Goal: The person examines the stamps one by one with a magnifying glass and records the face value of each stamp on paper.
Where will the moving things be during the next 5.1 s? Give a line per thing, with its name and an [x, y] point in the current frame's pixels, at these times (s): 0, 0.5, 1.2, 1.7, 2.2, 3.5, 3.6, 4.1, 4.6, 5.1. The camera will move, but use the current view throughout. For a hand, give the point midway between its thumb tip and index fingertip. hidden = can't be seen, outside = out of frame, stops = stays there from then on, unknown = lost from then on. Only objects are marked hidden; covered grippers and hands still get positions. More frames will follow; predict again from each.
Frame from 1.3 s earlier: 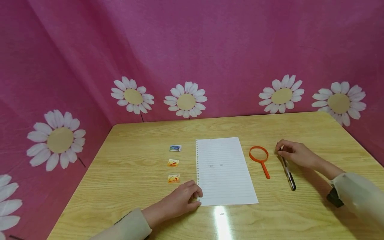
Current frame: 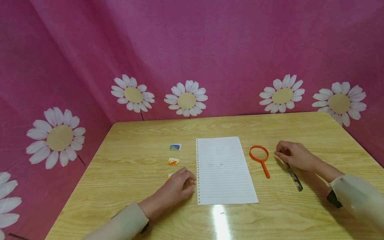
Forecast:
orange magnifying glass: [262, 160] [262, 160] [262, 160] [262, 160] [262, 160] [261, 157] [261, 157] [261, 157] [259, 155] [255, 152]
left hand: [197, 182] [185, 165] [176, 153] [173, 148] stops
right hand: [274, 153] [273, 156] [269, 164] [267, 169] [265, 171] [268, 167] [268, 167] [271, 166] [270, 163] [267, 160]

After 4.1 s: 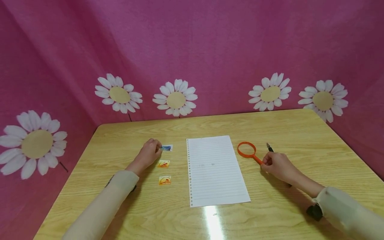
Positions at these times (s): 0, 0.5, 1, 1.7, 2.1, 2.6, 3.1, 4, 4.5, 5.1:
orange magnifying glass: [252, 155] [249, 154] [245, 151] [238, 151] [236, 151] [231, 151] [226, 151] [216, 149] [210, 150] [202, 149]
right hand: [262, 164] [260, 161] [257, 158] [251, 157] [248, 157] [244, 156] [240, 155] [230, 152] [224, 152] [216, 150]

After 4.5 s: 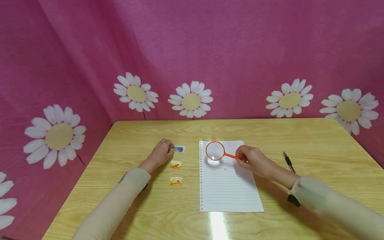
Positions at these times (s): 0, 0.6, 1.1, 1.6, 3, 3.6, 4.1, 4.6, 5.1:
orange magnifying glass: [223, 154] [216, 153] [209, 152] [203, 152] [195, 150] [195, 150] [194, 151] [196, 151] [199, 151]
right hand: [238, 157] [230, 155] [224, 155] [217, 153] [209, 151] [209, 152] [209, 152] [210, 152] [213, 152]

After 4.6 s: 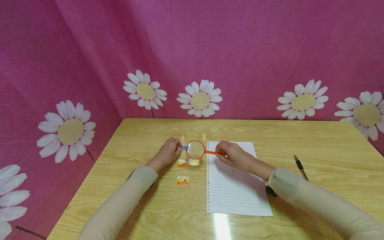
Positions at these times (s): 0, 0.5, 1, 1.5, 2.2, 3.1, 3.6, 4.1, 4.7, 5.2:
orange magnifying glass: [204, 151] [207, 151] [211, 151] [215, 151] [225, 152] [238, 155] [246, 156] [252, 157] [262, 159] [270, 160]
right hand: [218, 153] [221, 153] [225, 153] [230, 153] [240, 154] [252, 158] [261, 159] [267, 162] [276, 164] [284, 166]

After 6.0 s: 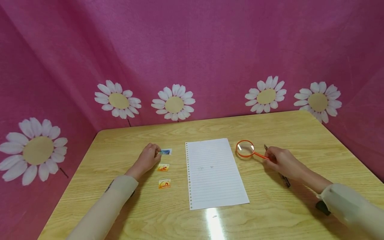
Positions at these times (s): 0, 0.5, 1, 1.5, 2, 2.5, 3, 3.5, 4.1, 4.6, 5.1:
orange magnifying glass: [253, 152] [256, 153] [258, 155] [258, 158] stops
left hand: [164, 152] [164, 152] [164, 152] [164, 152] [164, 151] [166, 152] [169, 156] [178, 165] [188, 177] [195, 191] [196, 198]
right hand: [264, 158] [266, 158] [268, 160] [265, 166] [261, 170] [261, 168] [261, 164] [262, 160] [266, 155] [266, 151] [265, 151]

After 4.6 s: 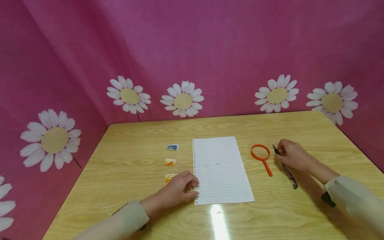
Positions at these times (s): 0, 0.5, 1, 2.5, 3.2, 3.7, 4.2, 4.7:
black ballpoint pen: [285, 167] [285, 167] [287, 167] [286, 168] [300, 146] [284, 153] [263, 153] [253, 151]
left hand: [201, 187] [201, 195] stops
right hand: [275, 152] [274, 151] [276, 151] [285, 153] [273, 148] [259, 156] [244, 158] [237, 157]

